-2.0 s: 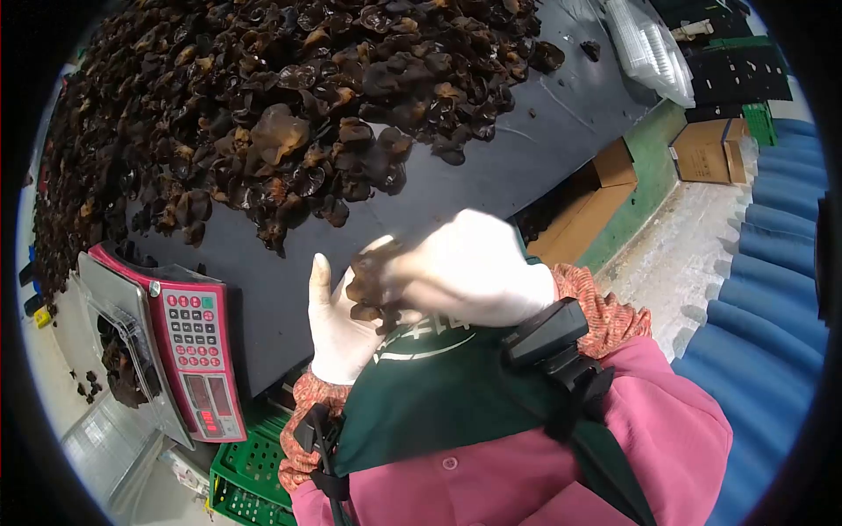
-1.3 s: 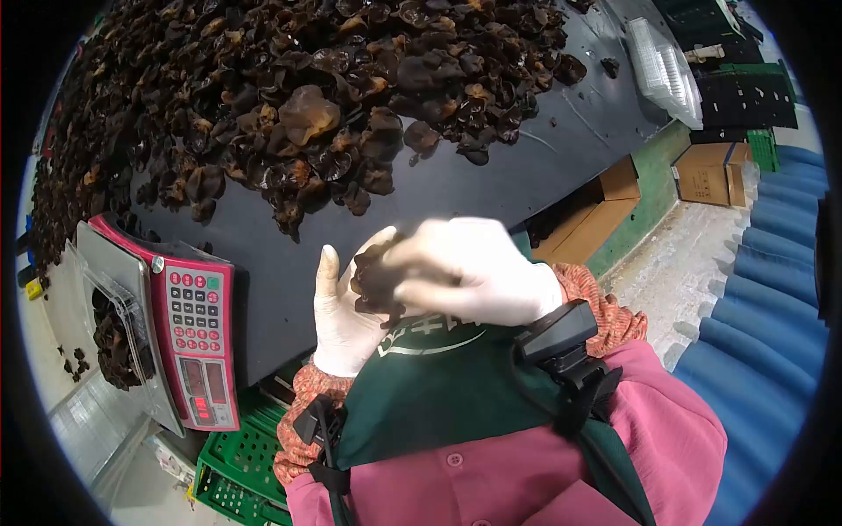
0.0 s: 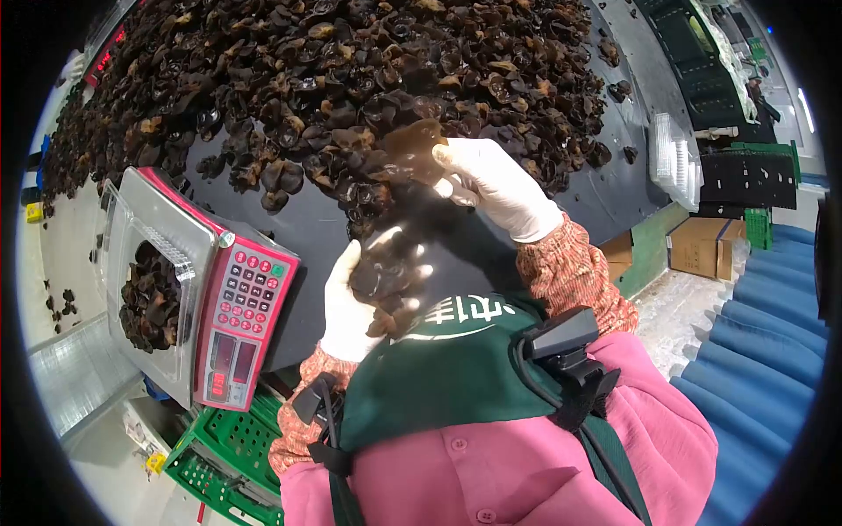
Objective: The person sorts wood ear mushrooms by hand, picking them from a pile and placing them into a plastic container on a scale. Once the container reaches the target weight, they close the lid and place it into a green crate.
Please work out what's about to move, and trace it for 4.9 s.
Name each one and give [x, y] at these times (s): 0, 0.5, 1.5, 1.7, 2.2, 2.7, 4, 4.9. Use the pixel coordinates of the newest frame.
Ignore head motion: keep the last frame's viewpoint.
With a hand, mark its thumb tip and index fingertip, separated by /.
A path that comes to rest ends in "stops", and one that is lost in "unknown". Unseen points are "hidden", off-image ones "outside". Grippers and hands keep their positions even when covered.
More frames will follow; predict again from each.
clear plastic clamshell container: [149, 289] [149, 289] [149, 289] [149, 289] [149, 289] [149, 289] [149, 289] [150, 315]
handful of dark wood ear mushrooms: [385, 279] [380, 265] [160, 272] [159, 288] [159, 288] [159, 288] [159, 288] hidden
large light-brown wood ear mushroom: [412, 149] [367, 256] [167, 259] [167, 259] [167, 259] [167, 259] [167, 259] hidden
small dark wood ear mushroom pieces: hidden hidden [187, 290] [244, 270] [262, 369] [224, 424] [183, 410] [202, 405]
left hand: [349, 240]/[394, 231] [339, 236]/[385, 220] [144, 289]/[125, 274] [125, 298]/[97, 284] [222, 348]/[246, 325] [197, 403]/[216, 398] [149, 391]/[180, 379] [173, 394]/[185, 385]
right hand: [440, 154]/[434, 175] [420, 249]/[406, 215] [168, 319]/[174, 310] [229, 289]/[231, 282] [271, 397]/[230, 366] [171, 247]/[140, 244] [104, 203]/[138, 210] [164, 269]/[168, 268]

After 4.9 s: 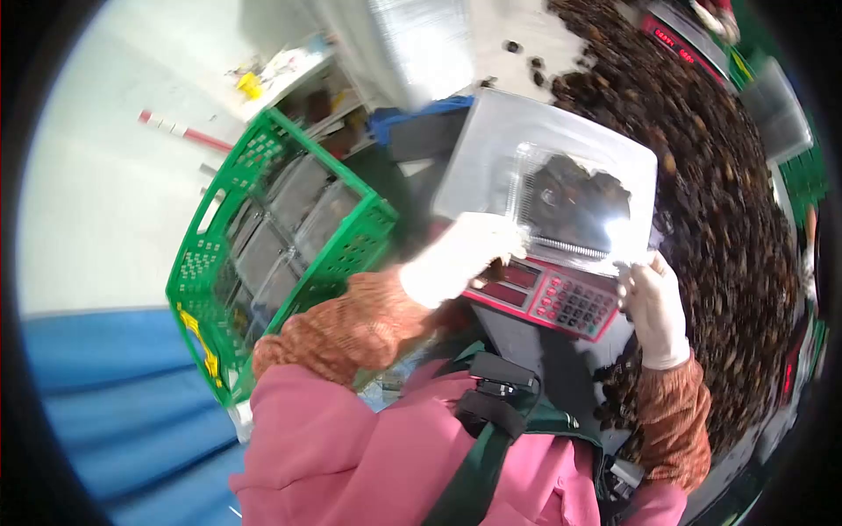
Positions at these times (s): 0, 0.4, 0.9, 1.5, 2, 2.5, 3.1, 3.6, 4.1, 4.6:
clear plastic clamshell container: [574, 208] [349, 177] [218, 289] hidden hidden hidden hidden hidden hidden hidden
clear plastic clamshell container: hidden hidden hidden hidden outside outside [620, 225] [617, 236] stops
small dark wood ear mushroom pieces: [492, 271] [277, 295] [210, 323] outside hidden hidden [589, 255] [602, 267] stops
left hand: [516, 241]/[521, 256] [278, 255]/[290, 263] [189, 301]/[206, 313] outside outside outside [560, 265]/[575, 256] [591, 388]/[606, 375] [609, 384]/[614, 372] [611, 373]/[615, 373]
right hand: [634, 257]/[629, 256] [535, 265]/[543, 211] [575, 292]/[568, 273] [639, 359]/[634, 343] [653, 387]/[647, 372] [648, 412]/[647, 397] [609, 449]/[615, 438] [597, 410]/[599, 409] [581, 424]/[607, 414] [591, 430]/[607, 426]

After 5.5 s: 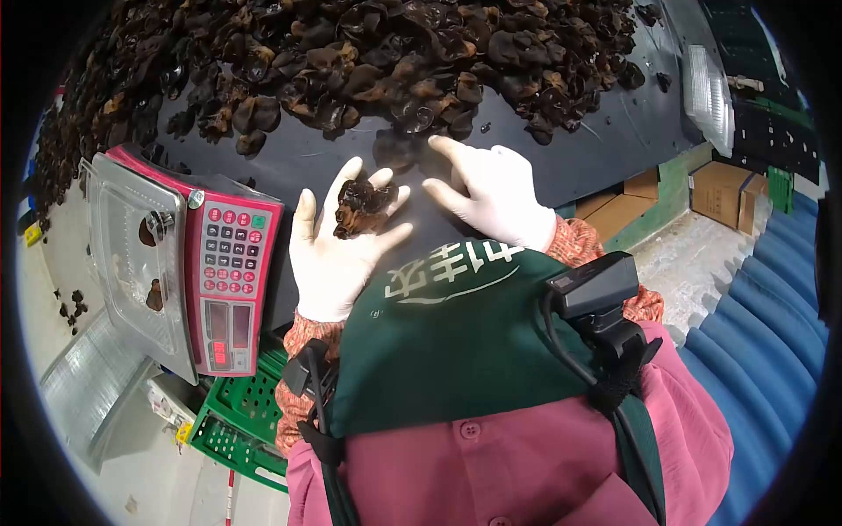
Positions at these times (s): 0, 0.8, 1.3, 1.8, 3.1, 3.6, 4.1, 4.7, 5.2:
handful of dark wood ear mushrooms: [362, 206] [367, 216] [382, 231] [381, 244] [377, 237] [388, 256] [356, 268] [362, 266] [114, 322]
left hand: [298, 193]/[354, 160] [313, 197]/[367, 169] [334, 188]/[398, 185] [357, 199]/[402, 185] [352, 213]/[392, 196] [380, 230]/[406, 213] [348, 239]/[374, 211] [365, 229]/[379, 199] [100, 298]/[83, 278]
right hand: [436, 176]/[436, 152] [417, 182]/[409, 141] [402, 243]/[389, 230] [423, 151]/[427, 137] [477, 154]/[474, 141] [444, 228]/[442, 206] [437, 238]/[415, 221] [391, 240]/[351, 200] [361, 56]/[356, 9]

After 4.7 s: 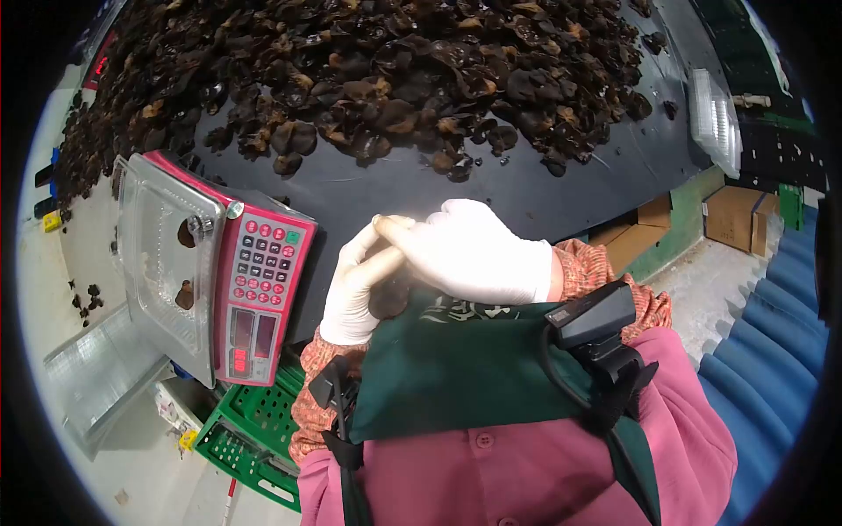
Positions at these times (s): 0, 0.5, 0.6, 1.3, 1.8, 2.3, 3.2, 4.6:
handful of dark wood ear mushrooms: [389, 283] [146, 309] [164, 274] [170, 269] stops
handful of dark wood ear mushrooms: hidden hidden hidden [360, 201] [366, 205] [380, 179] [410, 257] [386, 231]
left hand: [395, 248]/[408, 223] [132, 286]/[116, 265] [163, 261]/[142, 238] [131, 289]/[111, 270] [369, 212]/[362, 176] [389, 177]/[371, 155] [391, 221]/[422, 238] [343, 208]/[379, 175]
right hand: [417, 261]/[383, 222] [397, 92]/[392, 48] [392, 118]/[380, 72] [519, 197]/[512, 179] [445, 214]/[433, 194] [476, 234]/[470, 217] [486, 204]/[488, 170] [455, 228]/[449, 204]

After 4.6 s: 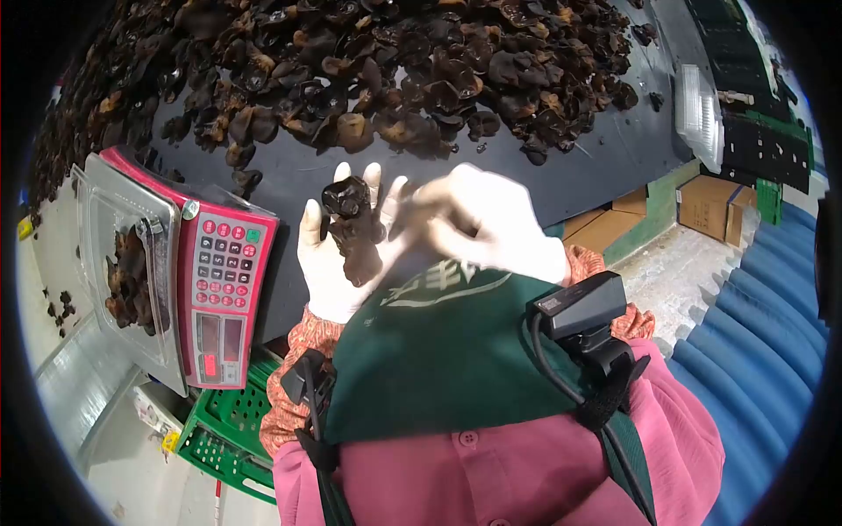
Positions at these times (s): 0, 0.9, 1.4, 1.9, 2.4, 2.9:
handful of dark wood ear mushrooms: [353, 226] [374, 253] [358, 240] [351, 243] [349, 247] [346, 250]
left hand: [306, 202]/[345, 165] [333, 204]/[383, 194] [314, 200]/[368, 176] [300, 206]/[353, 176] [349, 221]/[373, 205] [298, 217]/[345, 200]
right hand: [429, 224]/[423, 198] [414, 155]/[412, 133] [398, 231]/[391, 193] [364, 171]/[353, 152] [345, 275]/[334, 261] [582, 205]/[583, 191]

